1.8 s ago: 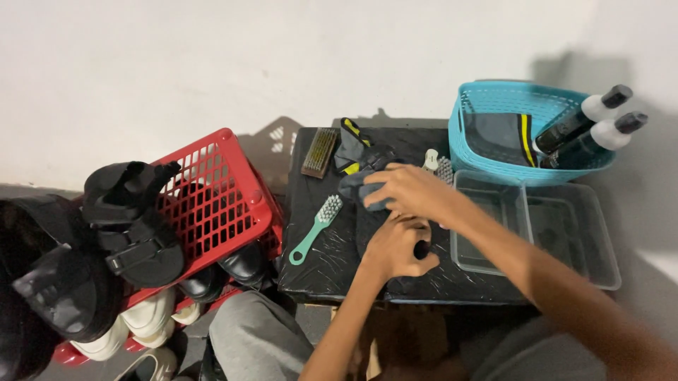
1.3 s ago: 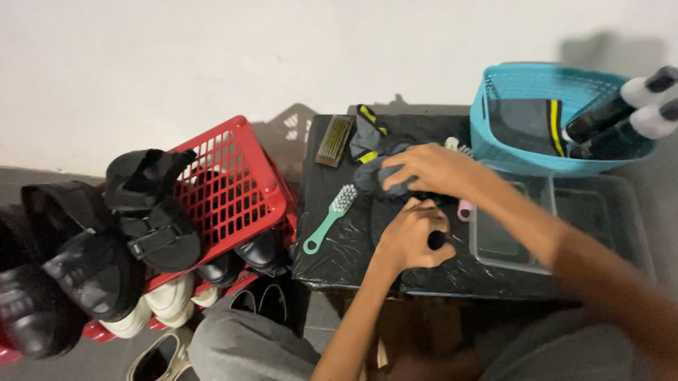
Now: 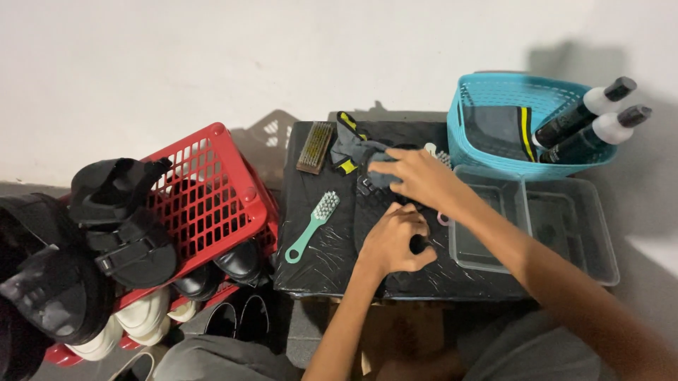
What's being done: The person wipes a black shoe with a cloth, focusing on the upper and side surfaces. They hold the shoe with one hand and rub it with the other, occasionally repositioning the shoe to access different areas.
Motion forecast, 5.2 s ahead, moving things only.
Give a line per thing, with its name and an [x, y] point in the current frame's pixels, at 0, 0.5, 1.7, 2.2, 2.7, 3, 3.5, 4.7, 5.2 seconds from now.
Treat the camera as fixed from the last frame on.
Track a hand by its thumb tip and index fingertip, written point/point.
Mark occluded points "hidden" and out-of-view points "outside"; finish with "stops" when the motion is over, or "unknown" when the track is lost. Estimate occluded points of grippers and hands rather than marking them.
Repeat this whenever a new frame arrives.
gray and yellow cloth: [381, 167] [384, 163] [370, 166] [369, 163] [369, 166] [376, 163] [372, 165] [360, 179] [367, 157]
right hand: [392, 184]/[366, 168] [398, 182]/[374, 165] [381, 186]/[361, 174] [387, 169]/[363, 159] [378, 185]/[365, 172] [382, 180]/[373, 167] [381, 175]/[361, 164] [369, 192]/[343, 178] [380, 175]/[350, 151]

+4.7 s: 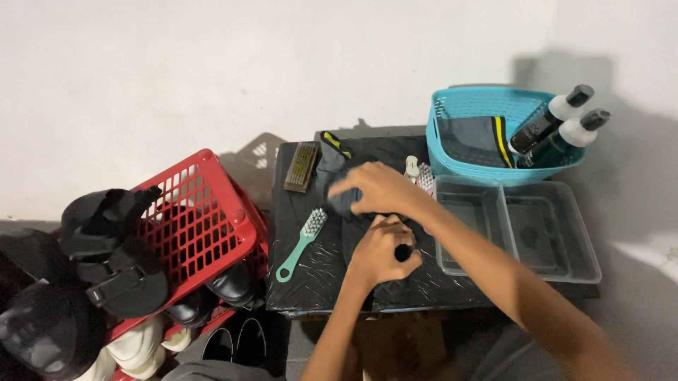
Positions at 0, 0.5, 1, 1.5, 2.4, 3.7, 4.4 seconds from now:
gray and yellow cloth: [345, 195] [351, 174] [371, 172] [367, 184] [362, 178] [358, 172] [352, 189]
right hand: [355, 207]/[329, 195] [365, 190]/[335, 169] [376, 192]/[360, 166] [356, 195]/[350, 170] [362, 192]/[344, 141] [367, 186]/[344, 160] [363, 189]/[341, 174]

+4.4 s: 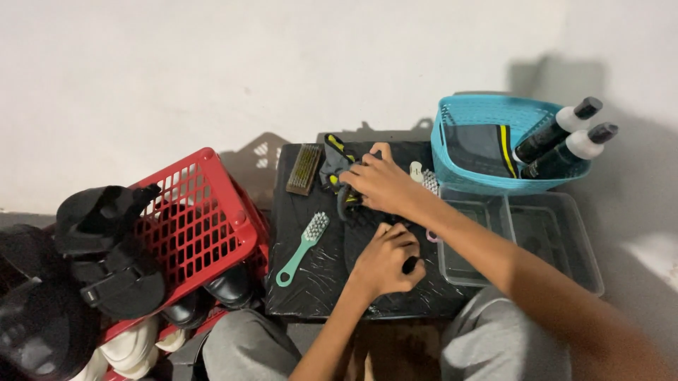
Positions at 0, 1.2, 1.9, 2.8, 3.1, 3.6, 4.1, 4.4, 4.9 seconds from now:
gray and yellow cloth: [356, 193] [348, 186] [347, 188] [370, 145] [377, 160] [382, 158] [405, 159] stops
gray and yellow cloth: [335, 161] [335, 161] [335, 161] [335, 161] [335, 161] [335, 161] [335, 161] [336, 171] [327, 140]
right hand: [366, 193]/[346, 178] [363, 186]/[343, 170] [353, 192]/[338, 171] [390, 133]/[366, 121] [389, 162]/[384, 140] [376, 158]/[385, 152] [379, 125]/[374, 128] [329, 173]/[330, 133] [330, 146]/[328, 108]

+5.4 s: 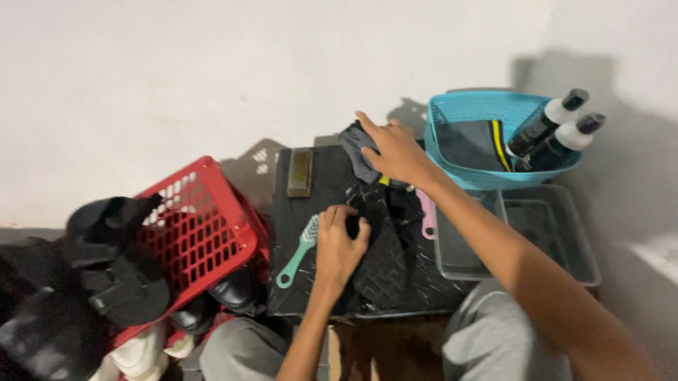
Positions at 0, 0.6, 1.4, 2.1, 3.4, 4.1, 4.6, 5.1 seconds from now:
black strap sandal: [375, 240] [370, 232] [373, 233] [375, 232] [373, 214] [372, 219] [377, 230] [371, 237]
gray and yellow cloth: [363, 155] [365, 152] [359, 161] [366, 150] [395, 130] [391, 141] stops
left hand: [361, 220]/[355, 215] [365, 216]/[331, 209] [368, 216]/[338, 219] [360, 208]/[341, 208] [394, 220]/[383, 199] [402, 220]/[376, 185] [390, 215]/[363, 165] [358, 175]/[345, 178]
right hand: [363, 149]/[357, 114] [360, 151]/[365, 122] [362, 194]/[355, 139] [366, 179]/[370, 122] [377, 148]/[383, 111] [374, 158]/[373, 123] [371, 163]/[369, 126] [375, 159]/[371, 118]

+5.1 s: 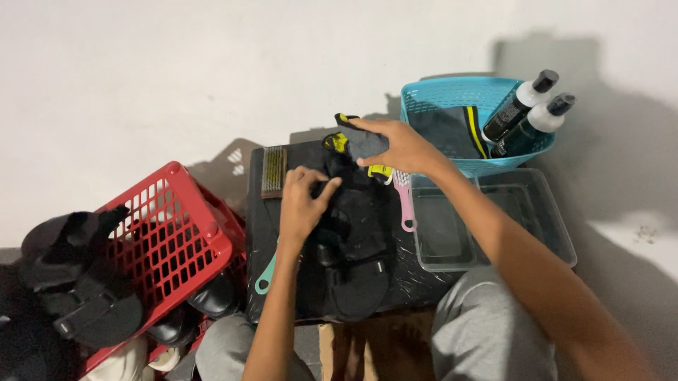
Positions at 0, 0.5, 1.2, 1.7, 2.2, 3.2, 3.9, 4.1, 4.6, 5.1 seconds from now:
black strap sandal: [357, 243] [354, 246] [355, 246] [352, 243] [340, 247] stops
gray and yellow cloth: [366, 145] [361, 148] [367, 145] [370, 133] [344, 159] [341, 178] [343, 181] [339, 173] [341, 170] [341, 177]
left hand: [340, 179]/[327, 183] [381, 228]/[344, 196] [362, 233]/[350, 195] [335, 206]/[335, 200] [326, 198]/[332, 193] [322, 194]/[329, 192] [325, 192]/[314, 190] [320, 193]/[329, 192] [319, 192]/[325, 190] [318, 194]/[324, 189]
right hand: [355, 163]/[349, 120] [353, 166]/[343, 125] [357, 162]/[353, 118] [356, 149]/[356, 105] [344, 205]/[329, 159] [346, 188]/[329, 167] [349, 197]/[330, 172] [342, 186]/[328, 160] [346, 177]/[336, 160] [342, 184]/[338, 171]

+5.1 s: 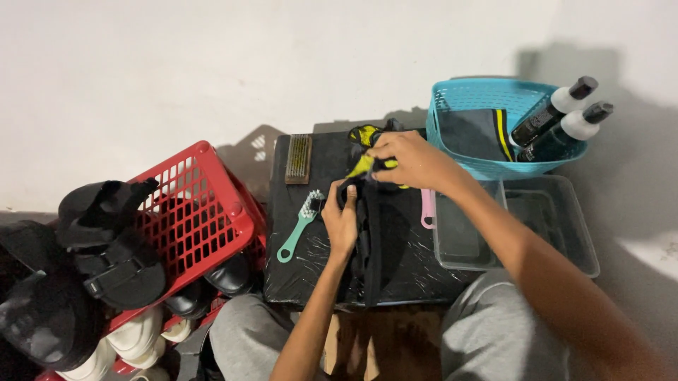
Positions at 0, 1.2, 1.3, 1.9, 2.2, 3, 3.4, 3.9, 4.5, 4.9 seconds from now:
gray and yellow cloth: [373, 166] [372, 159] [372, 164] [367, 178] [374, 186] [375, 180] [376, 180] [376, 183] [372, 194] [375, 191]
left hand: [348, 181]/[352, 177] [350, 183]/[353, 180] [349, 182]/[353, 179] [348, 188]/[354, 183] [348, 187]/[354, 182] [348, 185]/[354, 181] [348, 186]/[354, 182] [348, 187]/[357, 181] [346, 199]/[355, 180] [347, 189]/[353, 180]
right hand: [374, 173]/[370, 160] [375, 172]/[373, 143] [377, 178]/[371, 153] [379, 190]/[353, 166] [387, 196]/[353, 177] [391, 190]/[360, 174] [398, 191]/[368, 178] [400, 192]/[364, 181] [393, 196]/[351, 180] [400, 199]/[357, 187]

